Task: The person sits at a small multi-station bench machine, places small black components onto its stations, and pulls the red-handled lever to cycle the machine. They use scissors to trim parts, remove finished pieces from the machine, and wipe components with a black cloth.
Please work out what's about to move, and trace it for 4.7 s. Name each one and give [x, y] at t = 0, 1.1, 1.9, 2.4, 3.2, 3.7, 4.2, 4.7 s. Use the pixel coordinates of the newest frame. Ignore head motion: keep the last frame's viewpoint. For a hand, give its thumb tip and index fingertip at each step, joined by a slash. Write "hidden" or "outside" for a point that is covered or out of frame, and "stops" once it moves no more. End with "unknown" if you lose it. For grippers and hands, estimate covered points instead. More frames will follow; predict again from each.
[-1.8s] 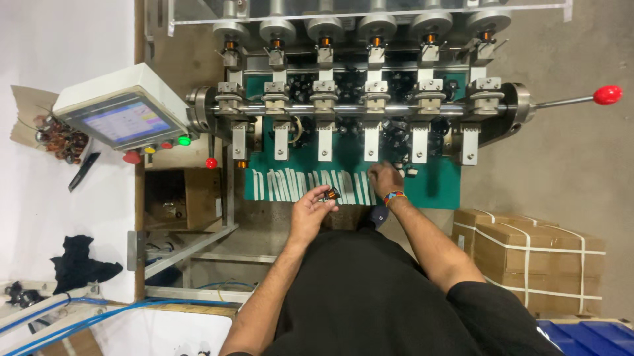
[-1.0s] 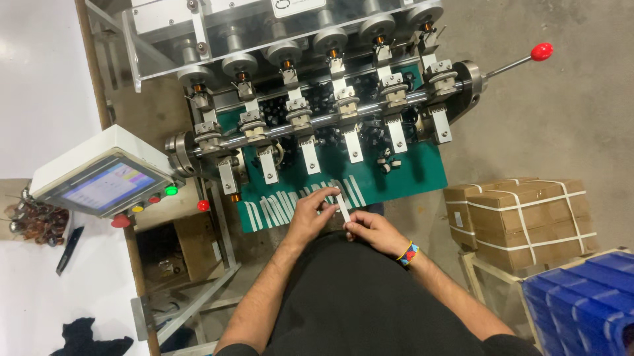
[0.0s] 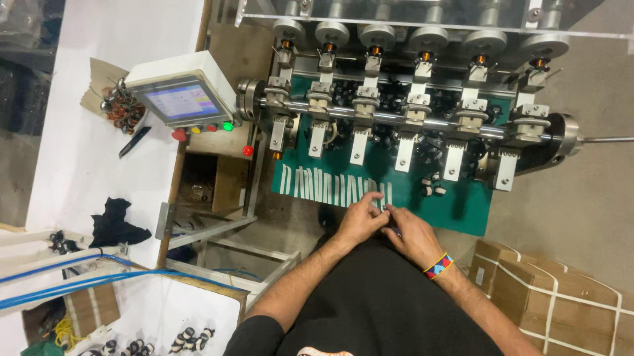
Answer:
copper-wound black bobbin: [379, 206] [283, 192] hidden hidden hidden hidden hidden hidden
copper-wound black bobbin: [277, 155] [299, 180] [378, 200] [359, 199] [367, 197] [373, 205] [397, 213] [437, 224]
white tape strip: [389, 194] [389, 194] [389, 194] [389, 194] [362, 220] [369, 205] hidden hidden
left hand: [388, 215]/[385, 199] [297, 185]/[298, 176] [372, 210]/[378, 196] [358, 208]/[356, 193] [358, 208]/[370, 193] [363, 201]/[374, 201] [389, 221]/[396, 196] [406, 211]/[398, 200]
right hand: [392, 223]/[389, 210] [318, 175]/[309, 192] [385, 209]/[386, 210] [386, 196]/[392, 183] [369, 208]/[374, 197] [383, 208]/[384, 202] [400, 209]/[399, 207] [429, 222]/[428, 216]

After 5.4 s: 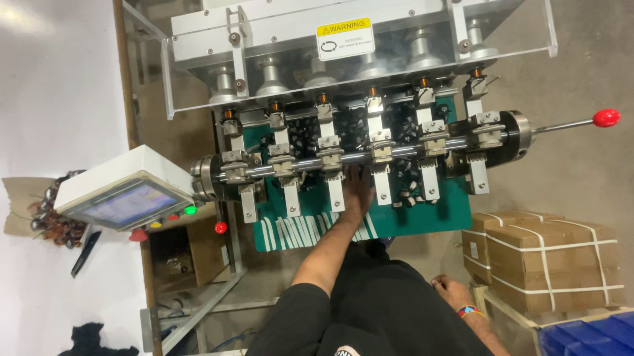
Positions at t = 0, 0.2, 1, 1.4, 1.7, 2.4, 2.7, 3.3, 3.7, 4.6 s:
handful of black bobbins: hidden hidden hidden [359, 220] [361, 224] [378, 227] [391, 227] [393, 249] stops
empty black bobbin: hidden hidden hidden hidden hidden hidden [448, 227] [488, 214] [480, 198] [479, 199]
left hand: [378, 186]/[369, 158] [378, 183]/[372, 159] [363, 184]/[365, 160] [362, 192]/[375, 199] [363, 199]/[378, 203] [396, 203]/[400, 214] [409, 206]/[411, 215] [399, 233]/[407, 227] [396, 231]/[401, 228] [403, 225]/[405, 233]
right hand: [424, 273]/[426, 273] [426, 280]/[426, 278] [421, 280]/[420, 278] [404, 254]/[404, 250] [373, 216]/[376, 204] [399, 213]/[394, 208] [414, 221]/[413, 211] [451, 203]/[443, 196] [454, 188]/[446, 185] [415, 239]/[413, 223]

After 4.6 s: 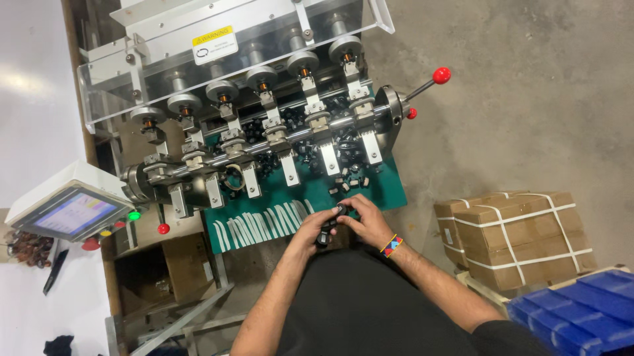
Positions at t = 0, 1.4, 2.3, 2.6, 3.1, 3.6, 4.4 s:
handful of black bobbins: [326, 231] [292, 229] [267, 237] [262, 246] [255, 241] [252, 244] [232, 244]
left hand: [333, 208]/[340, 216] [300, 216]/[294, 206] [270, 220]/[274, 213] [259, 237]/[267, 232] [258, 230]/[260, 225] [254, 226]/[262, 215] [225, 234]/[236, 228]
right hand: [342, 218]/[341, 205] [305, 202]/[305, 197] [280, 216]/[281, 210] [274, 209]/[277, 203] [270, 199]/[274, 195] [253, 237]/[254, 223] [236, 209]/[238, 209]

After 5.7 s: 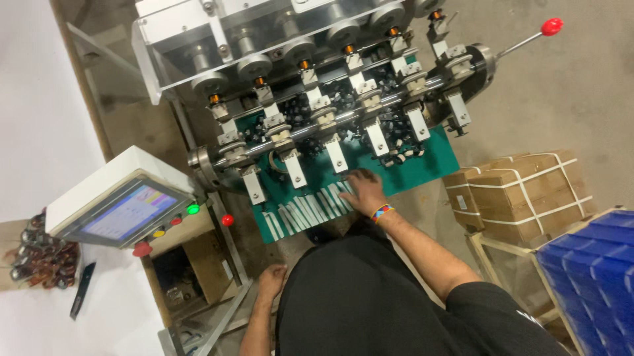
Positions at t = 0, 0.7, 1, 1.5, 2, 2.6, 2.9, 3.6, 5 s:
handful of white-taped coils: [404, 155] hidden hidden hidden hidden [350, 211] [288, 315] outside hidden
black cloth: outside outside outside outside outside outside outside outside [119, 299]
left hand: [291, 256]/[288, 260] [306, 251]/[304, 257] [318, 255]/[317, 263] [337, 274]/[333, 278] [337, 274]/[333, 277] [327, 285]/[329, 296] [316, 305]/[323, 314] [288, 352]/[290, 343] [130, 306]/[125, 306]
right hand: [336, 195]/[341, 175] [376, 170]/[382, 146] [376, 164]/[374, 150] [380, 179]/[373, 163] [379, 175]/[374, 168] [335, 209]/[332, 212] [290, 324]/[289, 322] outside [138, 298]/[125, 292]

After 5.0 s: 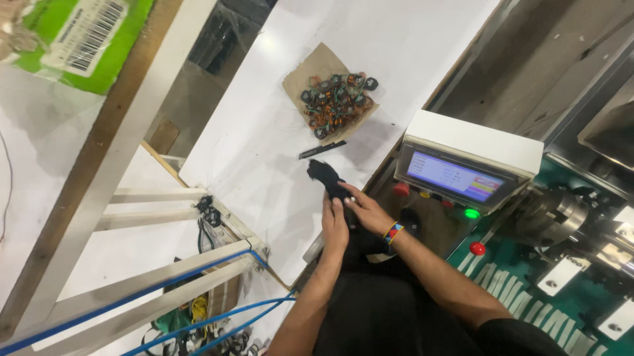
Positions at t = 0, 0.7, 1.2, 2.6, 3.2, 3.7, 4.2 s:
black cloth: [328, 180] [301, 208] [267, 206] stops
black utility knife: [322, 149] [322, 149] [328, 153] [352, 189] [349, 182] [361, 203] [355, 189]
small copper coil with black core: hidden hidden hidden [311, 150] [293, 177] [249, 208] [245, 211]
left hand: [335, 199]/[326, 189] [290, 206]/[298, 200] [287, 191]/[277, 185] [320, 147]/[311, 140] [300, 183]/[292, 170] [252, 207]/[247, 202] [243, 204]/[234, 201]
right hand: [344, 200]/[338, 184] [296, 212]/[299, 220] [315, 163]/[308, 153] [357, 194]/[352, 195] [353, 193]/[348, 185] [362, 202]/[360, 202] [358, 188]/[352, 188]

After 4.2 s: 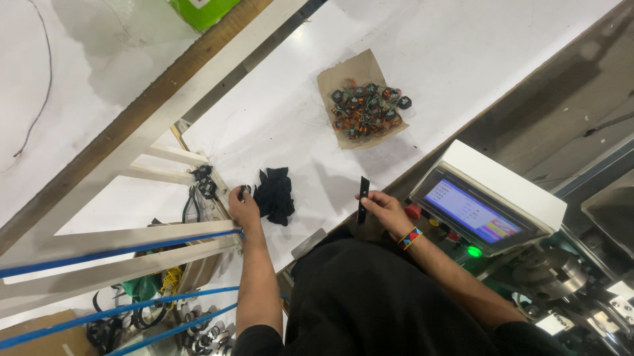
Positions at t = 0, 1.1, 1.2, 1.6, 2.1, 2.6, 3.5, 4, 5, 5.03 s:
black utility knife: [363, 200] [340, 219] [339, 221] [360, 232] [374, 257] [361, 257] [328, 253] stops
small copper coil with black core: [244, 192] [328, 231] [330, 233] [301, 239] [308, 242] [307, 241] [314, 243] stops
left hand: [243, 184]/[235, 179] [343, 225]/[342, 227] [343, 227]/[343, 229] [307, 238]/[302, 230] [322, 250]/[307, 230] [311, 245]/[305, 233] [312, 249]/[311, 242] stops
right hand: [365, 199]/[358, 198] [351, 230]/[350, 222] [349, 231]/[343, 224] [361, 234]/[354, 232] [373, 260]/[368, 260] [363, 261]/[359, 257] [327, 255]/[329, 248] [327, 254]/[330, 251] stops

